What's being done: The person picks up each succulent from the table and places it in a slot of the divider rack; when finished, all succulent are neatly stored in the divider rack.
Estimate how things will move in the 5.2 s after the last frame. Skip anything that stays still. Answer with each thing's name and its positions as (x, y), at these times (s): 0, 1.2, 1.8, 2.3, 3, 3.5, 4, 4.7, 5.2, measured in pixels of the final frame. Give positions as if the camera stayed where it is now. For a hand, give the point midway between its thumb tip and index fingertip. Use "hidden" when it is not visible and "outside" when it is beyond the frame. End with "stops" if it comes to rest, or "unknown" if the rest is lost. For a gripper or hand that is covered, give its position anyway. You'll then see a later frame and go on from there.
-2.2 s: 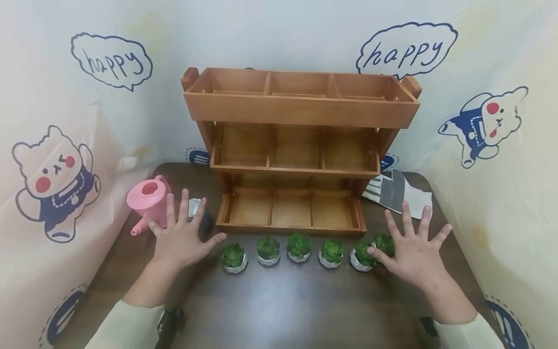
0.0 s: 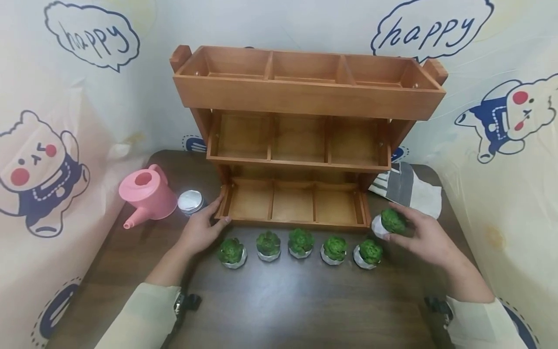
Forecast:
small green succulent in white pot: (388, 224) (340, 208) (333, 210) stops
small green succulent in white pot: (368, 254) (368, 254) (368, 254) (368, 254) (368, 254) (368, 254) (369, 254) (370, 248) (365, 233)
right hand: (379, 221) (329, 206) (320, 209) (322, 210) (346, 220) (357, 242) (354, 256) (357, 251) (354, 235)

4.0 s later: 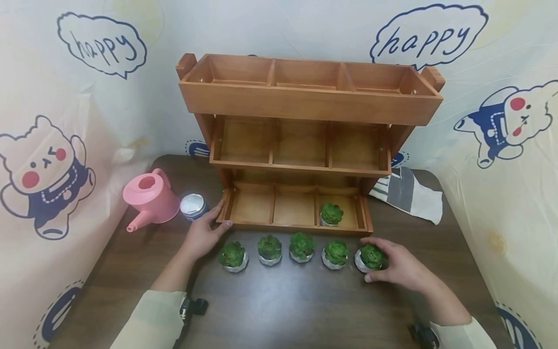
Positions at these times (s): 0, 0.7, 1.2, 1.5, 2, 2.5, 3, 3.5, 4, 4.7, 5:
small green succulent in white pot: (370, 258) (370, 251) (366, 237) (355, 229) (336, 222) (319, 218) (303, 211) (292, 208) (285, 209) stops
right hand: (355, 259) (358, 254) (355, 238) (345, 231) (325, 223) (308, 219) (292, 212) (280, 208) (273, 210) (274, 212) (280, 210)

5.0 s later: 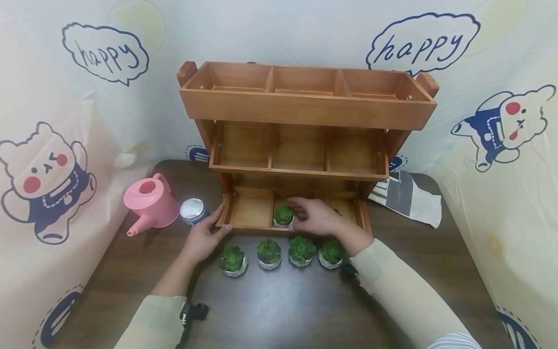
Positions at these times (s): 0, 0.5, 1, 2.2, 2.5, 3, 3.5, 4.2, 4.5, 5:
small green succulent in white pot: (330, 255) (330, 255) (330, 255) (332, 254) (331, 254) (332, 251) (330, 243) (313, 233) (303, 229) (284, 223)
right hand: (279, 214) (293, 219) (308, 231) (321, 254) (321, 254) (321, 250) (319, 242) (301, 232) (291, 228) (273, 222)

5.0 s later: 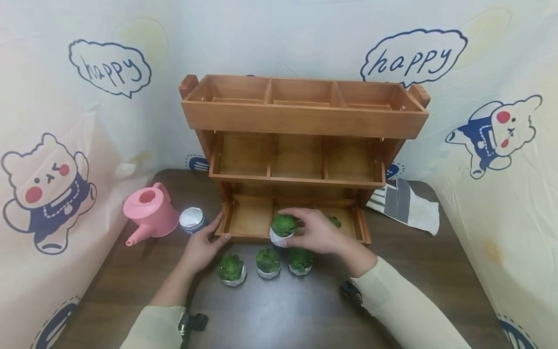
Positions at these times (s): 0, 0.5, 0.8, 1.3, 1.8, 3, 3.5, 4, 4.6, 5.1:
small green succulent in white pot: (282, 230) (267, 226) (257, 224) (245, 221) (239, 219) stops
right hand: (272, 229) (255, 225) (245, 222) (232, 219) (227, 218) (233, 220) (246, 224) (263, 234) (283, 249) (291, 262)

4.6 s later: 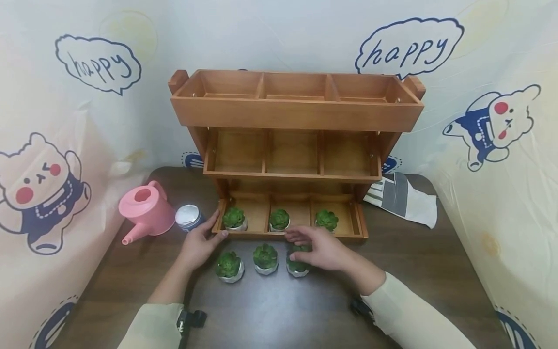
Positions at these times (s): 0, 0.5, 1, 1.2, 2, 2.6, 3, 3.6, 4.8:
small green succulent in white pot: (299, 261) (303, 262) (302, 262) (302, 263) (305, 257) (313, 240) (317, 229) (321, 209) (339, 158)
right hand: (279, 245) (287, 258) (289, 263) (291, 264) (294, 256) (303, 239) (308, 228) (313, 208) (332, 154)

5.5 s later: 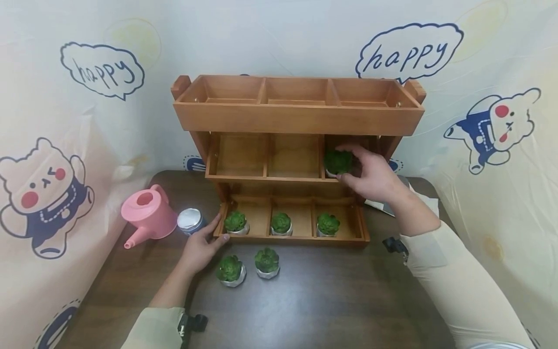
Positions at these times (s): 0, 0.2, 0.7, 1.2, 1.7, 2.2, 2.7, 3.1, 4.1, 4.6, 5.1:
right hand: (331, 162) (330, 164) (332, 164) (344, 167) (343, 181) (326, 198) (304, 217) (289, 234) (268, 256) (259, 261) (255, 261)

